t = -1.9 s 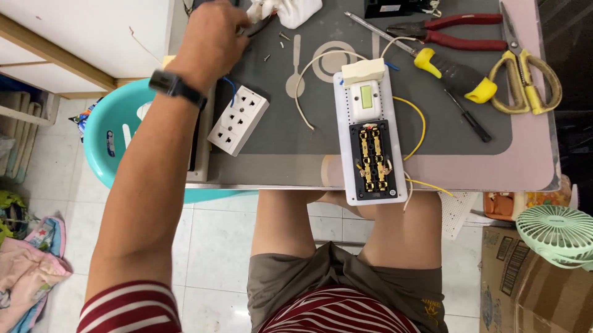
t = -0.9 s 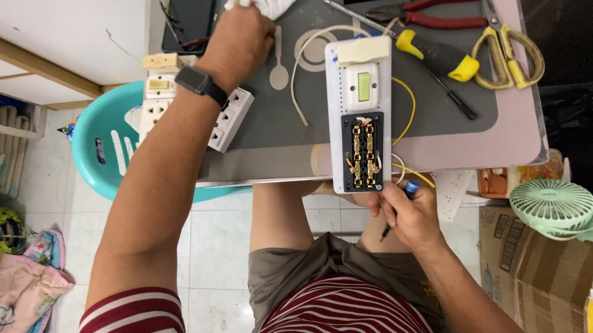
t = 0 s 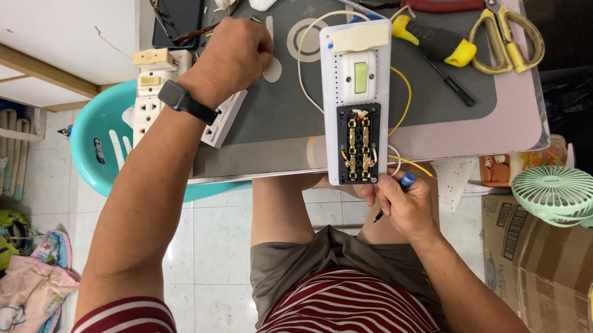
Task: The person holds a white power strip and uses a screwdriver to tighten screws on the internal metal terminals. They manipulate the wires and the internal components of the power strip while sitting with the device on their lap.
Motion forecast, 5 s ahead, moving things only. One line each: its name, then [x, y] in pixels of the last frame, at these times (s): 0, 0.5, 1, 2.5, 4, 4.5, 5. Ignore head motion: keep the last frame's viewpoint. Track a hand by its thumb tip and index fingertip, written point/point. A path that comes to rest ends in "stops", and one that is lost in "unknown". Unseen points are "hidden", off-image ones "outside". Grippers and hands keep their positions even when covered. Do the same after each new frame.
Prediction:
white power strip board with switch and exposed terminals: [356, 104] [356, 103] [357, 105] [355, 104] [355, 108] [340, 109] [319, 88]
blue-capped screwdriver: [394, 197] [394, 199] [392, 201] [391, 199] [388, 199] [405, 187] [386, 163]
left hand: [259, 56]/[266, 57] [253, 56]/[257, 60] [203, 61]/[216, 68] [324, 122]/[331, 112] [321, 141]/[324, 107] [317, 152]/[324, 142] [314, 141]/[320, 133]
right hand: [381, 178]/[384, 208] [381, 176]/[384, 206] [381, 175]/[372, 195] [380, 177]/[373, 197] [375, 179]/[367, 192] [376, 171]/[375, 195] [354, 177]/[363, 127]

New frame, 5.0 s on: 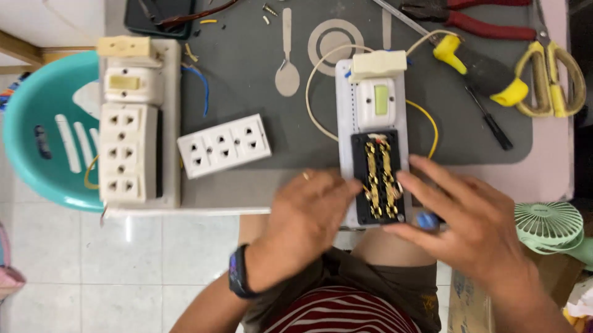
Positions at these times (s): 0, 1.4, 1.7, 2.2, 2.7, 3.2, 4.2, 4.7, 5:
white power strip board with switch and exposed terminals: [373, 139] [385, 123] [386, 119] [387, 122] [390, 123] [393, 133] [392, 132] [387, 131] [387, 132]
blue-capped screwdriver: [427, 221] [430, 216] [423, 207] [424, 207] [423, 208] [424, 208] [444, 220] [541, 125] [436, 137]
small silver screw: hidden hidden [362, 109] [384, 119] [377, 127] [376, 127] [374, 127] stops
left hand: [349, 192]/[358, 184] [358, 110]/[364, 108] [359, 118]/[362, 118] [379, 115]/[376, 129] [377, 168]/[369, 128] [401, 187]/[368, 118] [403, 179]/[370, 118] [400, 177]/[361, 117] [401, 177]/[363, 117]
right hand: [383, 227]/[404, 176] [379, 205]/[408, 169] [377, 201]/[407, 166] [375, 202]/[409, 168] [377, 208]/[408, 171] [378, 207]/[408, 172] [391, 214]/[429, 169] [514, 104]/[493, 119] [446, 132]/[466, 125]

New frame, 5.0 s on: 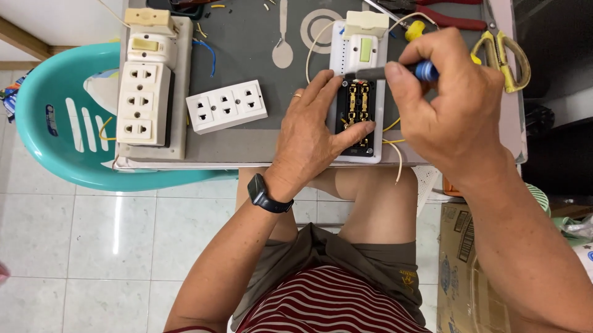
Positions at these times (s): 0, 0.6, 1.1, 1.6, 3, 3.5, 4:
blue-capped screwdriver: [389, 73] [382, 83] [376, 71] [393, 66] hidden hidden [381, 44]
left hand: [370, 126]/[339, 77] [369, 126]/[340, 80] [370, 126]/[344, 79] [370, 128]/[340, 79] [366, 127]/[334, 91] [363, 127]/[333, 92] [364, 129]/[332, 85]
right hand: [396, 67]/[410, 61] [390, 73]/[402, 77] [377, 65]/[389, 63] [399, 52]/[413, 57] unknown

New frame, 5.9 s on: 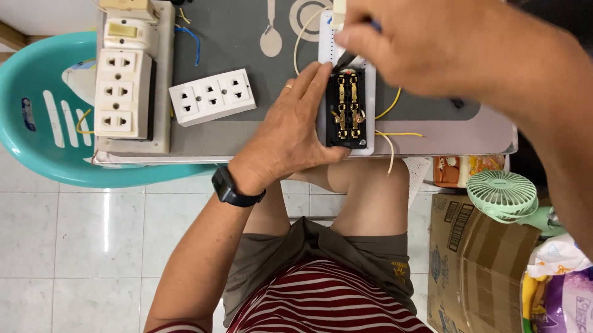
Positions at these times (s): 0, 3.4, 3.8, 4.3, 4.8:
blue-capped screwdriver: [356, 48] [462, 66] [437, 221] [412, 171] [434, 192]
left hand: [346, 151]/[327, 63] [337, 85]/[348, 66] [332, 73]/[327, 83] [343, 68]/[338, 73] [333, 80]/[339, 82]
right hand: [344, 46]/[365, 54] [478, 41]/[516, 67] [455, 171]/[444, 196] [342, 158]/[378, 109] [325, 153]/[377, 108]

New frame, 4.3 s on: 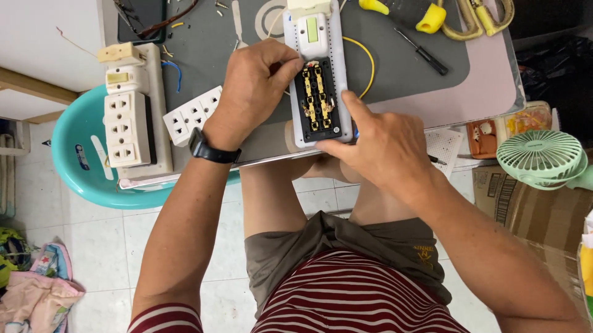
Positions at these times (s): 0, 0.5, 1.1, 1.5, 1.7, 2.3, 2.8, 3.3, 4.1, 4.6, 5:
white power strip board with switch and exposed terminals: [317, 71] [316, 71] [328, 83] [328, 65] [327, 70] [326, 81] [336, 83] [337, 88] [337, 92] [327, 76] [325, 80]
blue-capped screwdriver: [394, 148] [416, 166] [421, 112] [429, 126] [432, 132] [423, 122] [420, 121] [420, 120] [423, 121] [429, 123] [430, 126]
small silver screw: hidden hidden hidden [277, 56] [270, 62] [285, 74] hidden hidden [323, 104] [274, 64] [275, 79]
left hand: [299, 61]/[296, 67] [292, 74]/[297, 75] [306, 90]/[308, 84] [273, 58]/[276, 63] [265, 64]/[267, 66] [279, 76]/[283, 74] [322, 93]/[320, 93] [318, 94]/[319, 89] [325, 101]/[319, 100] [261, 59]/[269, 72] [263, 77]/[270, 88]
right hand: [321, 147]/[348, 92] [299, 145]/[346, 92] [387, 136]/[390, 86] [383, 129]/[399, 94] [385, 134]/[400, 97] [381, 137]/[390, 92] [378, 139]/[389, 90] [378, 138]/[389, 91] [385, 138]/[389, 88] [386, 128]/[393, 91] [387, 129]/[391, 97]

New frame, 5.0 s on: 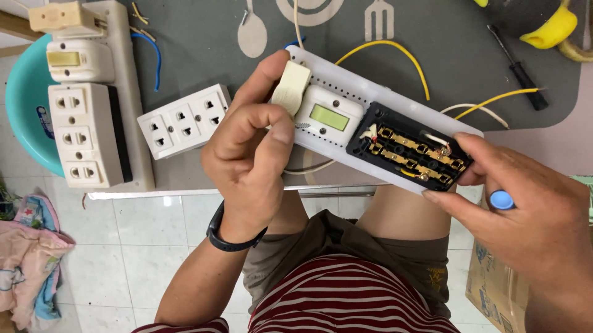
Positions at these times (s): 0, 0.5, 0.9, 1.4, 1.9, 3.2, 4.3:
white power strip board with switch and exposed terminals: [372, 126] [371, 125] [371, 123] [370, 123] [371, 123] [376, 130] [359, 134]
blue-capped screwdriver: [501, 200] [498, 199] [496, 197] [497, 194] [494, 195] [486, 191] [389, 219]
small silver screw: [301, 126] [306, 129] [306, 131] [305, 128] [339, 151] hidden [358, 156]
left hand: [283, 123]/[291, 136] [289, 126]/[296, 136] [287, 127]/[294, 139] [286, 125]/[292, 137] [332, 157]/[334, 157] [365, 147]/[363, 139] [354, 161]/[350, 147]
right hand: [435, 180]/[454, 144] [435, 184]/[450, 145] [434, 184]/[450, 143] [438, 186]/[449, 144] [435, 187]/[452, 138] [433, 192]/[453, 142] [467, 198]/[437, 188]

